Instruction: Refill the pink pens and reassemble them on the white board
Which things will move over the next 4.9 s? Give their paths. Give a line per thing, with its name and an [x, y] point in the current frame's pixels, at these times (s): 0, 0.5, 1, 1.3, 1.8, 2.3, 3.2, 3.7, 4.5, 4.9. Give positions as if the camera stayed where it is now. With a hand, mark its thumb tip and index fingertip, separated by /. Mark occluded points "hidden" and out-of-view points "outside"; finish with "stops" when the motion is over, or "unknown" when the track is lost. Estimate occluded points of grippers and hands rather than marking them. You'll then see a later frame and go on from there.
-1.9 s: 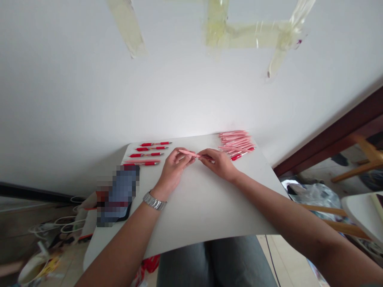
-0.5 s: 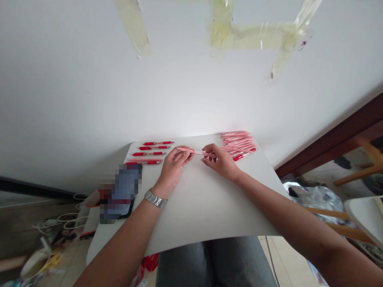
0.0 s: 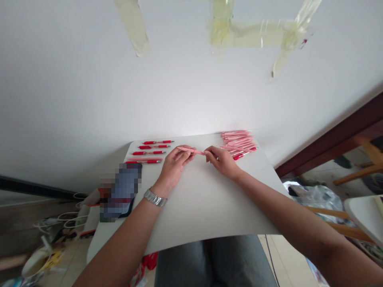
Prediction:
left hand: [191, 152]/[191, 150] [190, 151]/[189, 149] [189, 151]/[187, 150] [188, 151]/[188, 148] [189, 151]/[188, 149] [186, 149]/[187, 149] [183, 148]/[189, 148] stops

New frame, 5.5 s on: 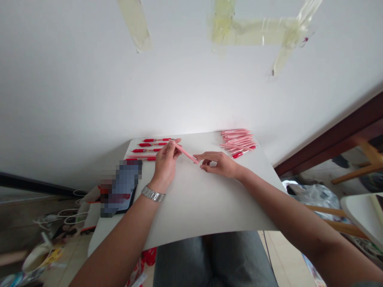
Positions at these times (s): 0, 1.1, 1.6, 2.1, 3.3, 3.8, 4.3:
pink pen: [186, 153] [187, 154] [187, 153] [191, 148] [202, 149] [206, 147] [209, 145]
left hand: [175, 141]/[179, 143] [177, 142]/[180, 144] [175, 142]/[179, 142] [180, 144]/[182, 144] [191, 150]/[189, 149] [203, 161]/[200, 155] [198, 155]/[198, 153]
right hand: [202, 168]/[193, 160] [202, 166]/[194, 160] [203, 166]/[194, 158] [204, 155]/[201, 148] [205, 156]/[198, 152] [207, 154]/[201, 149] [207, 152]/[202, 146]

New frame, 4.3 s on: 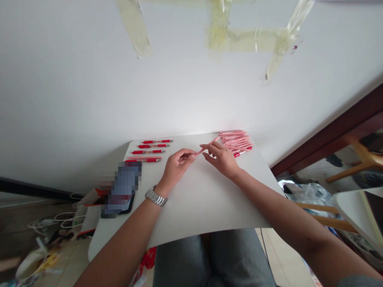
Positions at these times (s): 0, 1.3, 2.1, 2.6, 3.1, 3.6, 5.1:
pink pen: [207, 146] [231, 133] [230, 133] [232, 131] [232, 131] [232, 131] hidden
left hand: [197, 156]/[196, 154] [192, 155]/[194, 156] [192, 155]/[193, 157] [191, 154]/[192, 156] [192, 154]/[192, 157] [190, 154]/[191, 155] [155, 160]/[155, 160]
right hand: [205, 153]/[200, 147] [232, 135]/[227, 135] [235, 134]/[229, 134] [217, 143]/[216, 145] [204, 155]/[206, 158] stops

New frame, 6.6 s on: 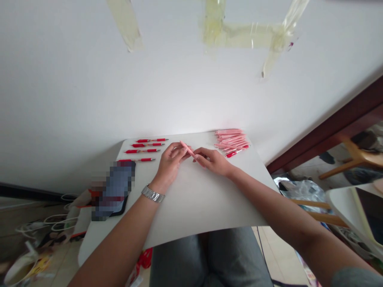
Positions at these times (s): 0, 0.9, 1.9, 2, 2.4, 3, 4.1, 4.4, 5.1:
pink pen (main barrel): [190, 151] [192, 152] [194, 151] [193, 151] [196, 151] [196, 150] [197, 151] [196, 150] [201, 152]
right hand: [195, 157]/[193, 159] [197, 154]/[196, 159] [196, 155]/[195, 152] [198, 152]/[194, 151] [197, 154]/[197, 154] [197, 153]/[195, 149] [198, 156]/[198, 152] [197, 153]/[195, 152] [199, 155]/[199, 153]

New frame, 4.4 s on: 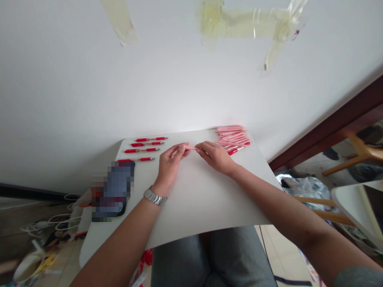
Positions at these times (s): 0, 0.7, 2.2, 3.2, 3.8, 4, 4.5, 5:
pink pen tip section: hidden [186, 146] [180, 156] [182, 159] [185, 159] [190, 156] stops
small metal spring: hidden hidden hidden hidden [187, 147] [183, 145] [178, 143] [181, 149]
left hand: [185, 146]/[189, 146] [180, 144]/[183, 146] [183, 148]/[182, 154] [182, 148]/[184, 145] [188, 149]/[188, 149] [182, 145]/[179, 146] [177, 146]/[177, 144] [182, 151]/[182, 147]

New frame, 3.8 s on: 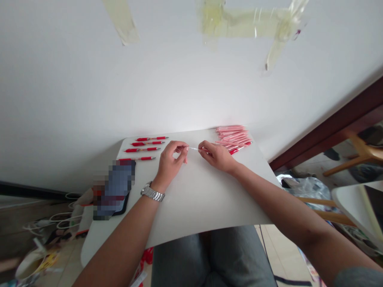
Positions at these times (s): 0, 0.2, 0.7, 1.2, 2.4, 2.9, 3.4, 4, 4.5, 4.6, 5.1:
small metal spring: [188, 147] [183, 144] [178, 142] [182, 149] [183, 151] hidden hidden [184, 153] stops
white ink refill: [195, 149] [196, 148] [197, 147] [198, 146] [198, 147] [195, 148] [193, 149] [183, 145] [176, 152] stops
left hand: [188, 149]/[188, 148] [182, 144]/[180, 146] [177, 145]/[178, 143] [182, 150]/[183, 146] [181, 151]/[183, 149] [192, 150]/[191, 147] [194, 151]/[194, 150] [174, 140]/[173, 143] [176, 146]/[174, 143] [177, 147]/[175, 143] [179, 150]/[178, 145]

